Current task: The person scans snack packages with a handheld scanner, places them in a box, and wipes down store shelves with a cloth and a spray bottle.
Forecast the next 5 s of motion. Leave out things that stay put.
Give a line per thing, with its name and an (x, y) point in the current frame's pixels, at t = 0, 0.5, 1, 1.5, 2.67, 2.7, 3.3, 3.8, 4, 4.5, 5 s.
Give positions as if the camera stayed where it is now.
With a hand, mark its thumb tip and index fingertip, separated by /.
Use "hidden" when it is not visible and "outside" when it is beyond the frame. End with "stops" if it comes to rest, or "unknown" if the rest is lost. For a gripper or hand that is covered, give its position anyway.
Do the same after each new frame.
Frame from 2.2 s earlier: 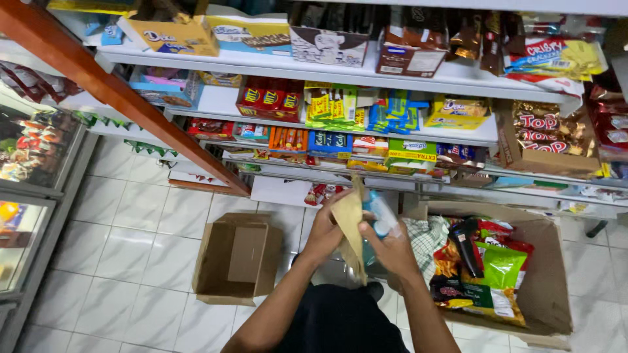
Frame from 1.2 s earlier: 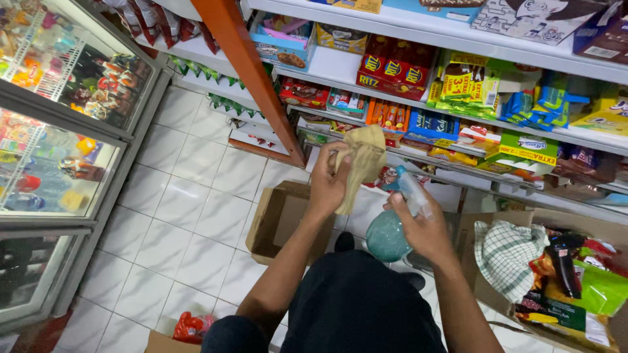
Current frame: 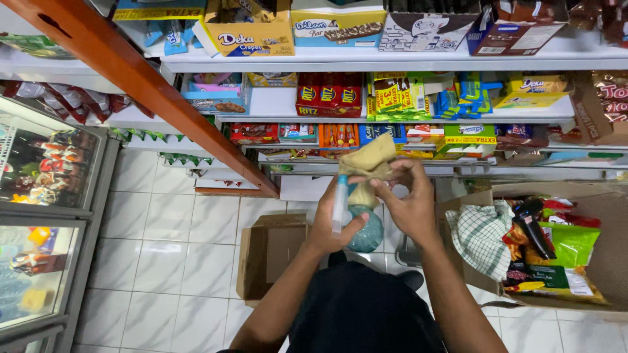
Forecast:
yellow cloth: (369, 167) (361, 171) (384, 203) (390, 211) (391, 204) (395, 203) (617, 47) outside outside outside outside
teal spray bottle: (357, 224) (338, 217) (341, 242) (357, 245) (353, 226) (354, 223) (445, 78) (456, 67) (471, 67) (556, 77) (614, 62)
left hand: (365, 216)/(363, 180) (350, 209)/(358, 187) (351, 220)/(358, 209) (362, 225)/(370, 200) (372, 200)/(381, 189) (373, 195)/(381, 185) (462, 73)/(474, 36) (480, 39)/(484, 9) (491, 40)/(499, 10) (593, 55)/(613, 21) outside
right hand: (373, 185)/(389, 168) (378, 171)/(390, 169) (393, 167)/(399, 164) (393, 178)/(400, 174) (400, 196)/(398, 179) (402, 197)/(402, 176) outside (534, 19)/outside (626, 5)/outside outside outside

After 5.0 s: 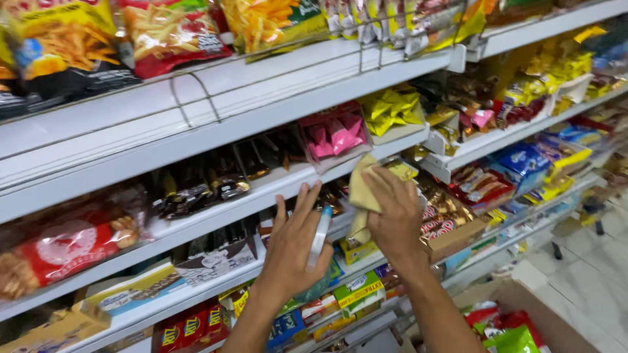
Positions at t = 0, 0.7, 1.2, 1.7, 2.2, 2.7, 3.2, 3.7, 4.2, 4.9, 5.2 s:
yellow cloth: (363, 192) (393, 174) (267, 223) (124, 303) (103, 337) outside outside outside outside outside outside
teal spray bottle: (316, 261) (312, 271) (228, 327) outside outside outside outside outside outside outside outside
left hand: (327, 248)/(324, 227) (322, 246)/(321, 232) (232, 293)/(225, 278) outside/(65, 341) outside outside outside outside outside outside outside
right hand: (376, 203)/(368, 174) (405, 189)/(395, 157) (293, 242)/(257, 212) (174, 309)/(108, 291) (152, 349)/(88, 330) outside outside outside outside outside outside

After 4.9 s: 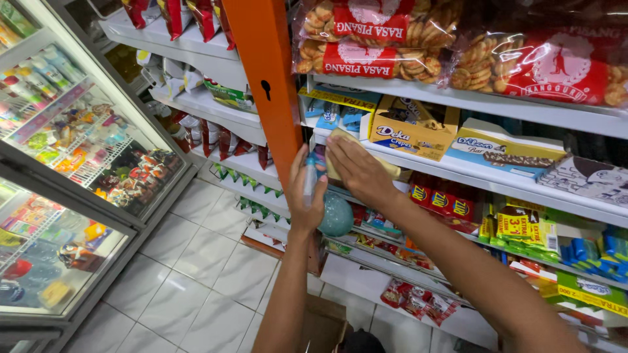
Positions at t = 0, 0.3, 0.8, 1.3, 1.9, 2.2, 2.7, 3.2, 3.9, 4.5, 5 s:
yellow cloth: (339, 157) (374, 170) (352, 168) (426, 199) (520, 228) (507, 227) (515, 224) (563, 258) outside outside outside
teal spray bottle: (329, 204) (322, 203) (333, 210) (405, 235) (485, 263) (456, 245) (456, 250) (510, 274) (613, 320) outside outside
left hand: (323, 175)/(322, 170) (321, 176)/(313, 156) (339, 186)/(336, 179) (423, 215)/(422, 203) (500, 242)/(496, 234) (472, 222)/(468, 214) (468, 228)/(466, 218) (529, 260)/(531, 246) outside outside outside
right hand: (344, 170)/(331, 146) (381, 186)/(362, 161) (357, 188)/(344, 161) (433, 226)/(432, 196) (509, 244)/(533, 216) (506, 248)/(525, 212) (509, 244)/(525, 204) (551, 265)/(579, 242) (624, 291)/outside outside outside

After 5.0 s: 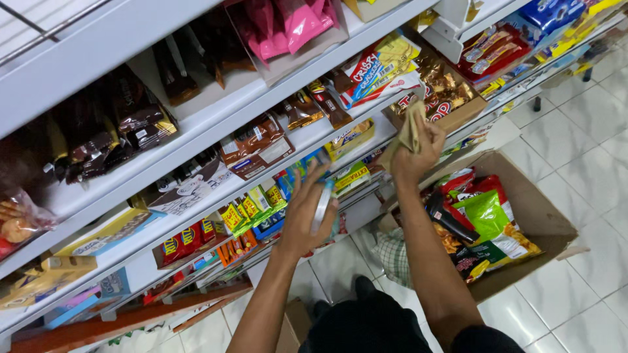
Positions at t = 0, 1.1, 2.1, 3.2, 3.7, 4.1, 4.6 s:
yellow cloth: (410, 132) (326, 188) (273, 224) (176, 288) (126, 328) (227, 336) (383, 295)
teal spray bottle: (326, 216) (297, 243) (234, 284) (161, 351) outside outside (365, 313)
left hand: (333, 205)/(330, 192) (300, 225)/(295, 210) (232, 262)/(226, 248) (150, 336)/(145, 328) outside (214, 340)/(210, 328) (383, 305)/(370, 279)
right hand: (405, 130)/(415, 116) (326, 191)/(331, 171) (275, 221)/(278, 219) (192, 294)/(162, 287) (146, 331)/(127, 328) (217, 334)/(216, 323) (388, 290)/(377, 296)

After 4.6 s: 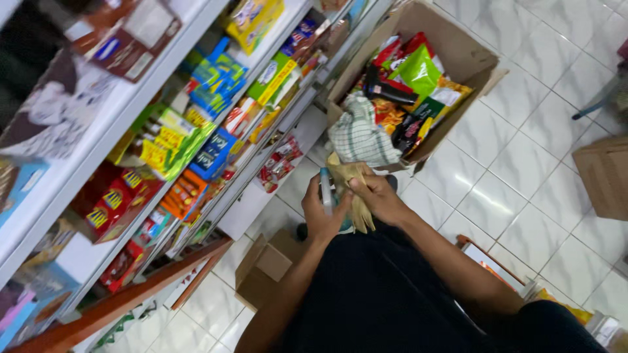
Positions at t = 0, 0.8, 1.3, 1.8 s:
yellow cloth: (350, 186) (470, 98) (500, 53) (467, 72)
teal spray bottle: (336, 206) (460, 124) (450, 89) (456, 104)
left hand: (350, 192)/(332, 173) (475, 105)/(462, 97) (462, 79)/(460, 61) (466, 89)/(458, 80)
right hand: (353, 179)/(345, 190) (469, 100)/(465, 106) (542, 44)/(540, 39) (487, 84)/(489, 77)

